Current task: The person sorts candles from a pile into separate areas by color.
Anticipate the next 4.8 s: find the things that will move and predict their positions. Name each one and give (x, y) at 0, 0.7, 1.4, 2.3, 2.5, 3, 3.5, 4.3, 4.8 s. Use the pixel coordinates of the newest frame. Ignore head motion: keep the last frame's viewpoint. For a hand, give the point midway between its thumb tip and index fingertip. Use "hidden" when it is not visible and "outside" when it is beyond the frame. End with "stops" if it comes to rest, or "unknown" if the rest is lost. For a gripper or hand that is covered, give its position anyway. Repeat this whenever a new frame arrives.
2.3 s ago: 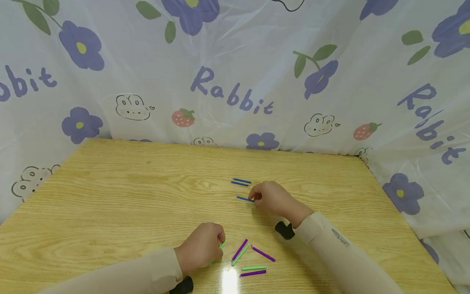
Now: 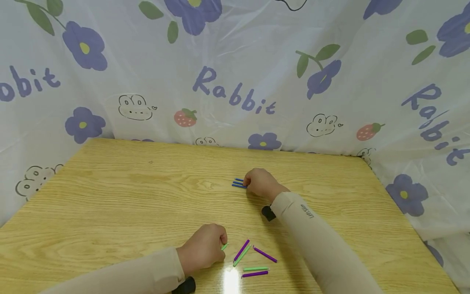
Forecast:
right hand: (240, 186) (240, 185) (240, 185) (241, 185) (240, 185) (242, 189) (242, 200) (242, 214) (242, 223)

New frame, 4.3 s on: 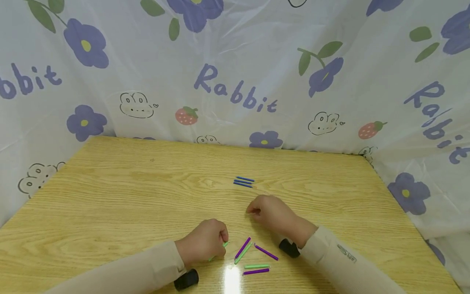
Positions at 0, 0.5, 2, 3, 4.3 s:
green candle: (219, 251) (219, 251) (215, 235) (201, 216) (186, 197)
left hand: (219, 247) (219, 247) (212, 227) (198, 209) (183, 190)
right hand: (243, 212) (244, 221) (239, 246) stops

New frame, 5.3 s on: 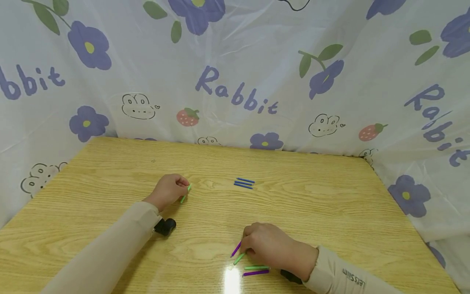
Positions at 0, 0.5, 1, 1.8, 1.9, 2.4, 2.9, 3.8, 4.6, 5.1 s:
left hand: (184, 186) (183, 187) (183, 187) (184, 187) (184, 187) (183, 188) (179, 185) (181, 188) (197, 199) (210, 210)

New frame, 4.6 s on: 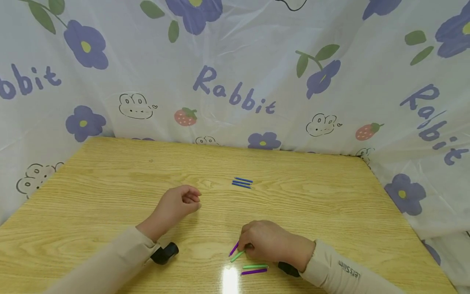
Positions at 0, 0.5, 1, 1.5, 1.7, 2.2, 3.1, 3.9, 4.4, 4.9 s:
green candle: (240, 254) (240, 254) (240, 254) hidden hidden hidden hidden (241, 244) (238, 235) (239, 221)
left hand: (195, 199) (208, 210) (223, 227) (237, 247) (239, 251) (239, 255) (237, 265) stops
right hand: (237, 248) (237, 248) (237, 247) (242, 245) (241, 244) (239, 247) (237, 248) (239, 240) (240, 230) (239, 217)

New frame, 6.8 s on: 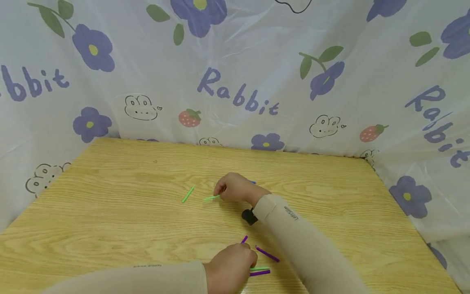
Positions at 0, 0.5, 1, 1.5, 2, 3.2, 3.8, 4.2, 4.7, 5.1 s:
green candle: (212, 198) (207, 197) (201, 197) (196, 200) stops
right hand: (213, 195) (208, 194) (202, 194) (198, 196) (197, 196) (197, 195) (200, 189) (206, 192) (212, 194) (221, 198)

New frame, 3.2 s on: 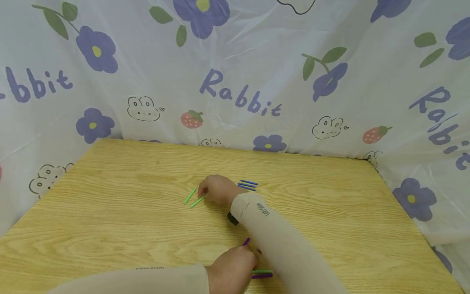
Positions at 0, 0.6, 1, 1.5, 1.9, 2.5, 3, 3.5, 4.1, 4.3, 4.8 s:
green candle: (260, 272) (260, 272) (260, 272) (260, 272) (260, 272) (260, 272) (260, 272) (260, 269) (260, 269) (260, 270) (258, 259)
left hand: (242, 270) (242, 271) (242, 270) (243, 271) (241, 271) (240, 269) (241, 268) (240, 267) (239, 267) (239, 267) (239, 259)
right hand: (199, 196) (202, 190) (208, 193) (215, 196) (223, 200) (245, 217) (255, 229) unknown

